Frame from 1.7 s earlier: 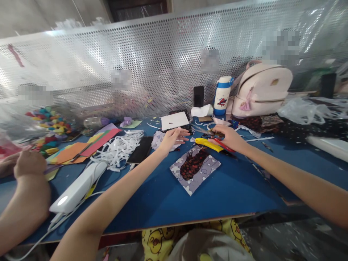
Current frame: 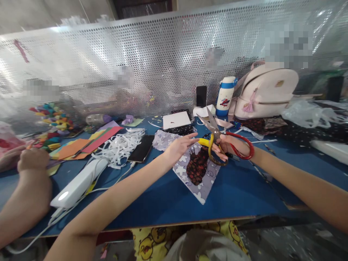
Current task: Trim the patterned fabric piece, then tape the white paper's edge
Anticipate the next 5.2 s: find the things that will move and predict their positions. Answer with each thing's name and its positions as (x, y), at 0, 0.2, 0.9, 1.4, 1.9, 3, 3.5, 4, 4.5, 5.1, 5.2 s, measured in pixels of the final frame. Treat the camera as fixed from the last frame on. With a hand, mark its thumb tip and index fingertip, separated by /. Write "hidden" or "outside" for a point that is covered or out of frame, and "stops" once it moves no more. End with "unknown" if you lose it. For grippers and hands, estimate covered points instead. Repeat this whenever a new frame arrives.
large scissors with red and yellow handles: (216, 136) (217, 136) (224, 130) (224, 132) (224, 132) hidden (225, 129) (226, 131) (221, 139) (231, 124) (229, 125)
purple patterned fabric piece with dark floral patch: (197, 169) (199, 175) (183, 135) (184, 136) (183, 136) (181, 136) (184, 132) (190, 137) (192, 138) (202, 142) (201, 143)
left hand: (194, 140)/(198, 135) (204, 152)/(207, 145) (187, 124)/(191, 118) (188, 124)/(191, 119) (188, 124)/(192, 119) (186, 126)/(187, 121) (182, 118)/(180, 117) (188, 126)/(186, 123) (185, 124)/(185, 123) (190, 138)/(189, 133) (192, 141)/(191, 136)
right hand: (220, 135)/(220, 151) (220, 136)/(219, 151) (217, 134)/(226, 133) (219, 132)/(226, 131) (218, 132)/(225, 130) unknown

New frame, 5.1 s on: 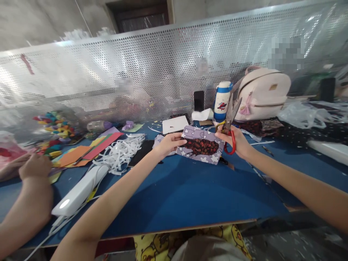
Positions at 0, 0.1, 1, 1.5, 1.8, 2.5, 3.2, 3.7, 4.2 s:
large scissors with red and yellow handles: (228, 128) (226, 128) (226, 128) (226, 127) (226, 128) (220, 131) (220, 132) (223, 130) (220, 136)
purple patterned fabric piece with dark floral patch: (201, 146) (200, 147) (196, 135) (198, 143) (196, 136) (185, 125) (187, 127) (198, 141) (198, 157)
left hand: (189, 142)/(188, 137) (191, 145)/(190, 140) (188, 135)/(186, 134) (192, 145)/(189, 140) (189, 142)/(187, 139) (181, 132)/(179, 130) (181, 132)/(181, 132) (196, 147)/(193, 139) (196, 143)/(194, 136)
right hand: (213, 134)/(219, 133) (212, 135)/(218, 134) (214, 132)/(219, 132) (214, 133)/(220, 132) (214, 133)/(218, 132) (210, 139)/(215, 133) (211, 137)/(215, 133) (213, 135)/(217, 137) (210, 140)/(216, 142)

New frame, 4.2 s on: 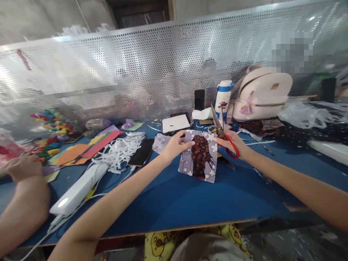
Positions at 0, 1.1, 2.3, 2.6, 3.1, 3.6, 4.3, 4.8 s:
large scissors with red and yellow handles: (222, 135) (221, 138) (221, 138) (226, 126) (232, 153) (233, 152) stops
purple patterned fabric piece with dark floral patch: (199, 156) (198, 159) (199, 159) (203, 153) (191, 153) (193, 153) stops
left hand: (197, 142)/(195, 135) (192, 137)/(196, 135) (191, 136)/(194, 133) (197, 145)/(196, 140) (195, 137)/(199, 133) (197, 138)/(202, 133) (198, 139)/(204, 135) (199, 140)/(205, 133)
right hand: (212, 140)/(217, 141) (210, 145)/(214, 142) (210, 144)/(216, 142) (219, 129)/(221, 133) (238, 155)/(235, 172) (235, 153)/(234, 171) (243, 153)/(240, 175) (244, 151)/(241, 175)

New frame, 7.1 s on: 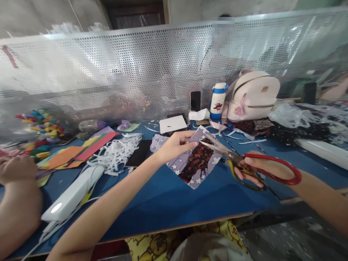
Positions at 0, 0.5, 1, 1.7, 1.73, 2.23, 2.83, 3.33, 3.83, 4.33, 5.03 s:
large scissors with red and yellow handles: (236, 158) (237, 159) (235, 160) (236, 160) (236, 160) (232, 160) (228, 157) (218, 145) stops
purple patterned fabric piece with dark floral patch: (195, 158) (195, 158) (196, 158) (196, 157) (196, 157) (196, 158) (195, 151) (193, 148) (192, 146) (195, 145) (195, 144)
left hand: (202, 144)/(208, 137) (201, 143)/(207, 136) (202, 143)/(207, 136) (201, 142)/(206, 135) (201, 142)/(206, 135) (202, 143)/(206, 136) (194, 135)/(200, 130) (189, 129)/(193, 128) (188, 129)/(191, 126) (192, 132)/(194, 125) (192, 132)/(194, 124)
right hand: (243, 159)/(240, 180) (245, 162)/(241, 180) (240, 161)/(237, 180) (242, 164)/(238, 181) (242, 164)/(238, 181) (239, 163)/(235, 179) (223, 162)/(233, 164) (220, 150)/(229, 145) (222, 146)/(230, 140) (223, 145)/(231, 138) (222, 147)/(230, 140)

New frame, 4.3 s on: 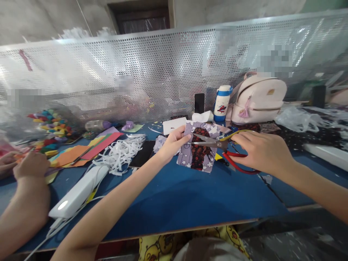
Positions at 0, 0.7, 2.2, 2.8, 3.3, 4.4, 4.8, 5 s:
large scissors with red and yellow handles: (223, 144) (223, 146) (228, 135) (226, 138) stops
purple patterned fabric piece with dark floral patch: (198, 147) (199, 146) (196, 143) (189, 142) (187, 143) stops
left hand: (196, 134)/(198, 127) (196, 135)/(198, 126) (193, 133)/(193, 127) (187, 131)/(188, 129) (184, 132)/(184, 129) (181, 136)/(183, 136) (183, 141)/(185, 140) (183, 141)/(184, 141)
right hand: (228, 148)/(236, 142) (226, 150)/(234, 143) (225, 139)/(230, 137) (223, 142)/(228, 142) stops

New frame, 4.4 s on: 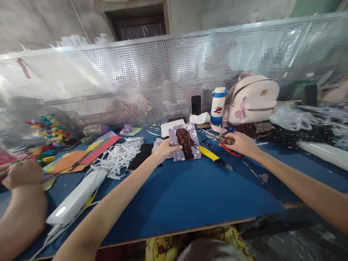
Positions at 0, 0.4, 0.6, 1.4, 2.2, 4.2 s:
purple patterned fabric piece with dark floral patch: (185, 142) (185, 142) (185, 143) (181, 139) hidden (159, 114)
white paper sheet: (170, 127) (170, 127) (170, 127) (170, 127) (170, 127) (176, 122)

